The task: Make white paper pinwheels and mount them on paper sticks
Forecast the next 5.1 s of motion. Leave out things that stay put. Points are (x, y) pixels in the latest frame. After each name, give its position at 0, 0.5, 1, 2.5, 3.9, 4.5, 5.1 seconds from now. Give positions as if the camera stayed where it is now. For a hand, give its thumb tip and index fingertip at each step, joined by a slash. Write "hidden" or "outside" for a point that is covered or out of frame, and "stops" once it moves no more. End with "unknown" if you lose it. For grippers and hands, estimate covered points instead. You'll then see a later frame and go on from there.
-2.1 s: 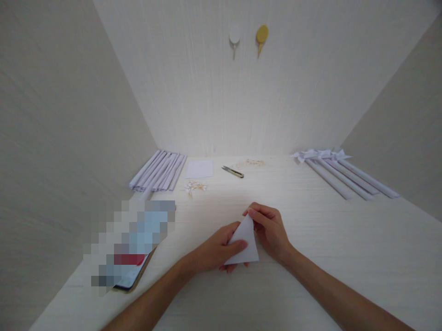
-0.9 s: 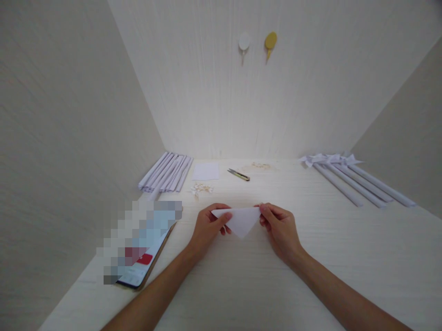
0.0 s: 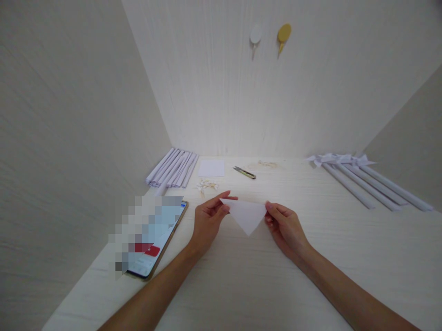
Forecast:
left hand: (230, 203)/(229, 192) (224, 198)/(230, 196) (224, 200)/(231, 200) (228, 209)/(234, 208) (225, 199)/(228, 200) (231, 202)/(234, 202) (228, 202)/(234, 206)
right hand: (265, 203)/(266, 213) (264, 205)/(264, 213) (263, 204)/(265, 215) (261, 207)/(264, 218) (256, 211)/(252, 206) (250, 218)/(252, 216) (251, 218)/(253, 217)

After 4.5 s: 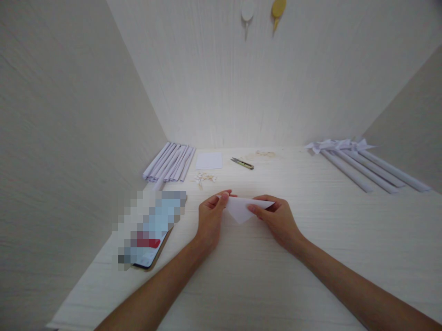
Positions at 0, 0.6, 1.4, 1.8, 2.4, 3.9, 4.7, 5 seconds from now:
left hand: (227, 192)/(231, 193) (225, 192)/(231, 197) (234, 197)/(234, 200) (233, 196)/(233, 202) (231, 195)/(230, 203) (226, 191)/(231, 194) (202, 185)/(228, 188) (228, 193)/(241, 194)
right hand: (248, 206)/(249, 205) (249, 207)/(251, 206) (248, 209)/(250, 208) (247, 207)/(249, 207) (258, 195)/(251, 198) (262, 191)/(254, 195) stops

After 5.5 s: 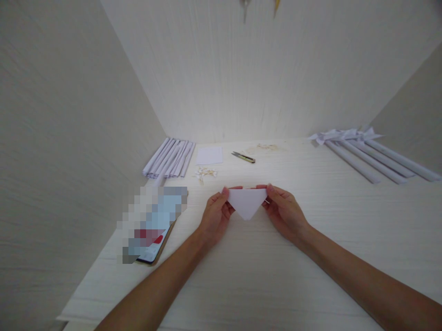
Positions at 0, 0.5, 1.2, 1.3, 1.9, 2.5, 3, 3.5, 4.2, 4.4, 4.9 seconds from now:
white folded paper triangle: (247, 201) (246, 204) (246, 202) (248, 206) (235, 211) (239, 215) (239, 220) (245, 225) (209, 195) (235, 209) (241, 222)
left hand: (230, 185)/(239, 190) (230, 186)/(240, 191) (235, 189)/(239, 190) (241, 195)/(241, 194) (236, 193)/(236, 196) (248, 204)/(245, 210) (225, 187)/(223, 190) (245, 200)/(235, 217) (196, 181)/(197, 199) (219, 186)/(214, 205) (208, 181)/(213, 190)
right hand: (266, 184)/(258, 188) (266, 188)/(262, 191) (262, 191)/(264, 188) (258, 195)/(262, 190) (246, 210)/(245, 215) (246, 212)/(253, 221) (245, 218)/(254, 226) (247, 213)/(257, 224) (260, 201)/(267, 212) (257, 198)/(260, 208) (246, 216)/(264, 226)

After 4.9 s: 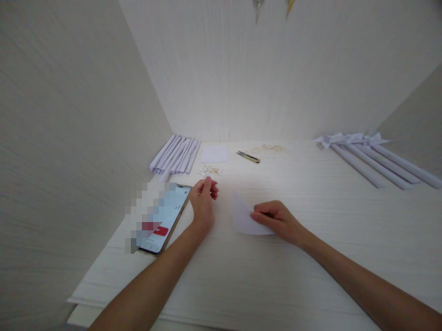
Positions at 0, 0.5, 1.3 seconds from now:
left hand: (215, 178)/(219, 187) (241, 190)/(234, 204) (244, 191)/(237, 202)
right hand: (251, 214)/(268, 224) (252, 208)/(268, 220) (254, 210)/(248, 206)

